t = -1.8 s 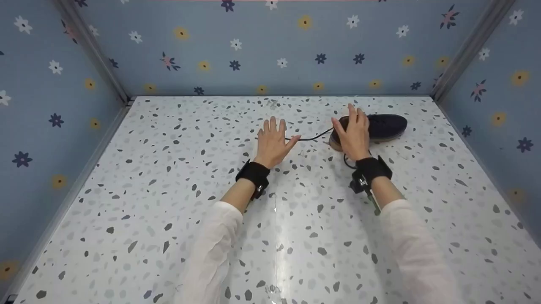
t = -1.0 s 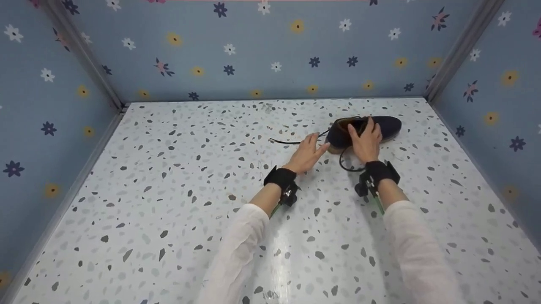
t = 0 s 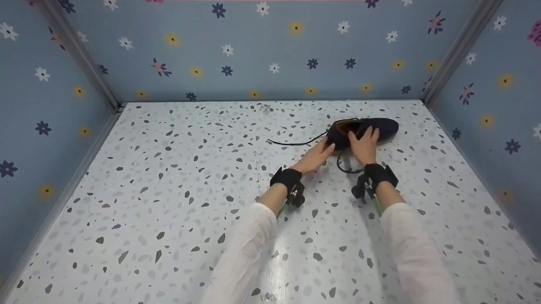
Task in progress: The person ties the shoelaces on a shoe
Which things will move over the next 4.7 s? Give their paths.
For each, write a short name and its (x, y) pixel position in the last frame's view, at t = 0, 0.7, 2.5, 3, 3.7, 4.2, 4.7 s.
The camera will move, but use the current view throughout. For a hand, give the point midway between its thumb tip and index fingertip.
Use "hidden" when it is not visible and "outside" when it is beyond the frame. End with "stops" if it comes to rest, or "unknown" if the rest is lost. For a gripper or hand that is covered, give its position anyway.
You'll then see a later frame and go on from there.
dark navy shoe: (362, 133) (351, 131) (325, 138) (322, 139) (318, 140) (309, 142) (302, 145)
black shoelace: (319, 136) (315, 134) (305, 132) (303, 132) (300, 133) (292, 137) (285, 140)
left hand: (324, 137) (322, 138) (307, 137) (305, 131) (302, 136) (294, 140) (289, 145)
right hand: (355, 125) (351, 125) (330, 131) (329, 128) (325, 131) (317, 134) (309, 136)

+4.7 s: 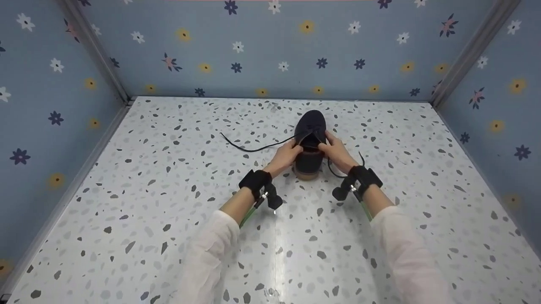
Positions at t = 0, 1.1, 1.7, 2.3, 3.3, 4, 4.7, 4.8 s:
dark navy shoe: (309, 144) (298, 148) (295, 153) (295, 154) (295, 158) (294, 160) stops
black shoelace: (293, 137) (288, 141) (287, 145) (287, 146) (287, 149) (287, 151) stops
left hand: (296, 143) (285, 150) (282, 154) (281, 156) (278, 156) (278, 159) (280, 163) (281, 164)
right hand: (317, 134) (304, 139) (302, 144) (301, 146) (301, 149) (301, 151) stops

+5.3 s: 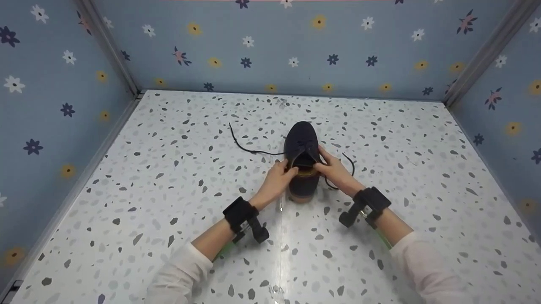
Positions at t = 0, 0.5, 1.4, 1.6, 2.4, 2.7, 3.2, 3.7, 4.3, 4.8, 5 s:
black shoelace: (296, 151) (296, 151) (300, 148) (300, 148) (306, 147) stops
left hand: (288, 161) (286, 158) (287, 146) (289, 142) (294, 138) stops
right hand: (310, 152) (310, 152) (319, 148) (321, 151) (323, 170) (320, 173) (322, 165) (326, 149) (320, 139) (314, 137) (313, 138)

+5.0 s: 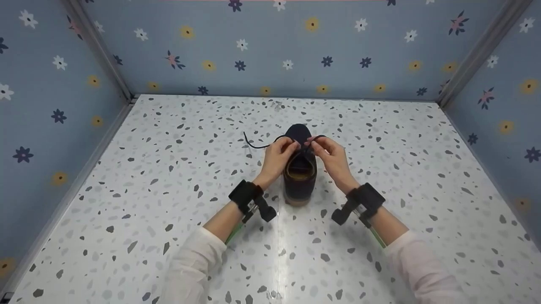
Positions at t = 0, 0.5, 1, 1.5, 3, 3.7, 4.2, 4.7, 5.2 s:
black shoelace: (303, 147) (302, 146) (304, 144) (304, 141) (299, 137) stops
left hand: (290, 141) (291, 139) (293, 139) (297, 139) stops
right hand: (309, 140) (309, 136) (309, 127) (301, 123) (285, 117) (299, 126) (297, 131) (298, 123) (302, 116)

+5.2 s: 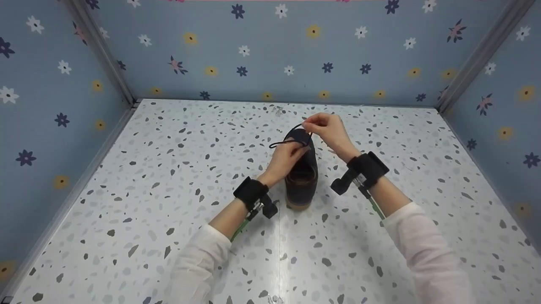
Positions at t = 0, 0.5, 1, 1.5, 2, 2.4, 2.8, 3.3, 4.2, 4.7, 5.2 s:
right hand: (303, 121) (307, 110) (315, 106) (320, 113) (321, 118) (319, 121) (316, 125) (313, 130) (304, 157) (300, 153) (308, 138)

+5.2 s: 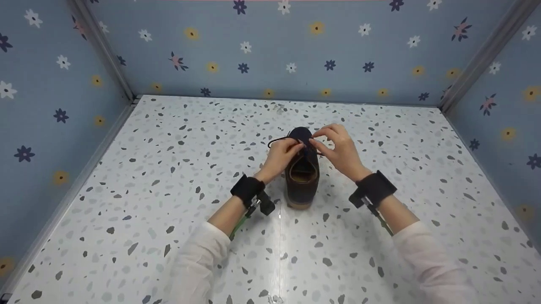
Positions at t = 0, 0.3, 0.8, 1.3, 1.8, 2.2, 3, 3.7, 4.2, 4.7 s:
left hand: (297, 142) (297, 143) (296, 147) (296, 151) (296, 152) (297, 153) (297, 153) (297, 152) (297, 147) (296, 146)
right hand: (310, 136) (315, 124) (314, 126) (304, 139) (301, 147) (300, 149) (303, 134) (300, 145) unknown

